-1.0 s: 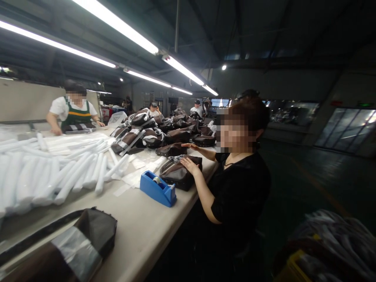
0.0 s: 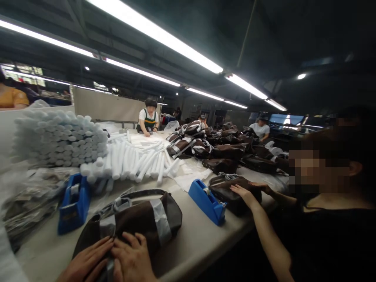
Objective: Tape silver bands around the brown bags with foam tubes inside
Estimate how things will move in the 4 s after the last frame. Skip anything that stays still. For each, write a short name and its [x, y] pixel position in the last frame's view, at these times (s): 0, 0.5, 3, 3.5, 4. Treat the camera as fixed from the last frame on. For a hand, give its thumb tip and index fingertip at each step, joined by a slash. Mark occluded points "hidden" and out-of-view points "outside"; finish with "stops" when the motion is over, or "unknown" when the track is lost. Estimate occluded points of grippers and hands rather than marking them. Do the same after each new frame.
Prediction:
silver band: [108, 239] [112, 244] [114, 238] [112, 250] [109, 241]
right hand: [107, 266]/[104, 250] [113, 256]/[117, 253] [121, 235]/[113, 234] [131, 260]/[121, 253] [120, 259]/[109, 251]

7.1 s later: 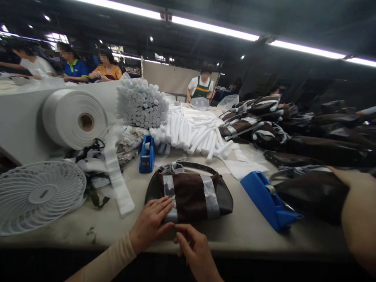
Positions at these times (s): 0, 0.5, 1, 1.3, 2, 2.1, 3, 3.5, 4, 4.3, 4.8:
piece of clear tape: hidden hidden hidden hidden hidden hidden hidden [169, 177] [169, 202] stops
left hand: [173, 220]/[176, 202] [170, 220]/[176, 203] [174, 222]/[176, 202] [174, 222]/[175, 201] [175, 223]/[176, 201] [175, 223]/[175, 202] [172, 220]/[174, 203] [170, 219]/[174, 202] [170, 220]/[170, 197] [168, 220]/[171, 198] [165, 223]/[173, 205]
right hand: [178, 230]/[174, 226] [185, 213]/[178, 199] [166, 191]/[163, 185] [153, 154]/[154, 155] [144, 151]/[148, 153] [145, 152]/[149, 154] unknown

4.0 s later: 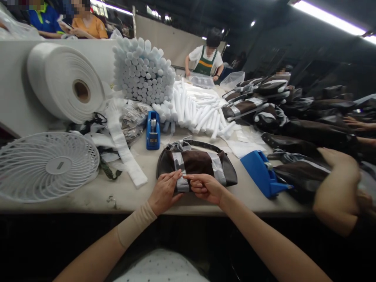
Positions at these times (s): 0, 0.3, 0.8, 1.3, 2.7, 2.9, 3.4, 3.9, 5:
left hand: [182, 191]/[183, 172] [181, 191]/[184, 173] [178, 194]/[185, 179] [178, 194]/[185, 183] [177, 197]/[185, 184] [180, 198]/[185, 183] [189, 196]/[192, 171] [183, 171]/[179, 149] [170, 170]/[160, 149]
right hand: [190, 177]/[186, 177] [186, 181]/[183, 179] [184, 183]/[182, 178] [182, 188]/[180, 179] [185, 182]/[184, 173] [197, 174]/[196, 166] [235, 186]/[232, 182] [244, 174]/[245, 168] [235, 185]/[236, 178]

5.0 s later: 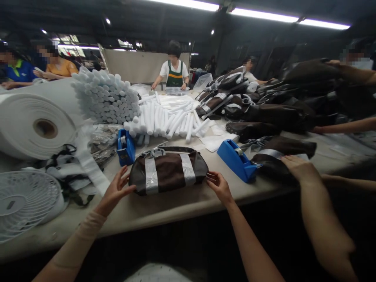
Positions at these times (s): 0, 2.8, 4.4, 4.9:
brown bag with silver bands: [169, 172] [164, 162] [161, 167] [168, 172]
white foam tube: hidden hidden [205, 172] [187, 180]
silver band: [152, 175] [137, 171] [142, 166] [149, 171]
left hand: [136, 180]/[128, 162] [130, 175]/[128, 170] [267, 174]/[265, 157] [231, 172]/[225, 159]

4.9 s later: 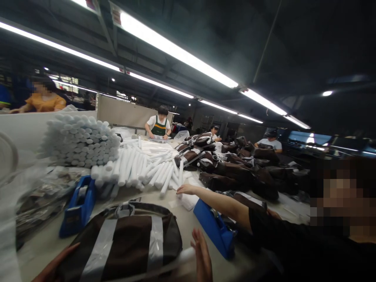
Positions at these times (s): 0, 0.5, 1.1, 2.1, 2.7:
white foam tube: [153, 259] [127, 275] stops
silver band: [100, 249] [101, 248] [101, 246] [101, 246] outside

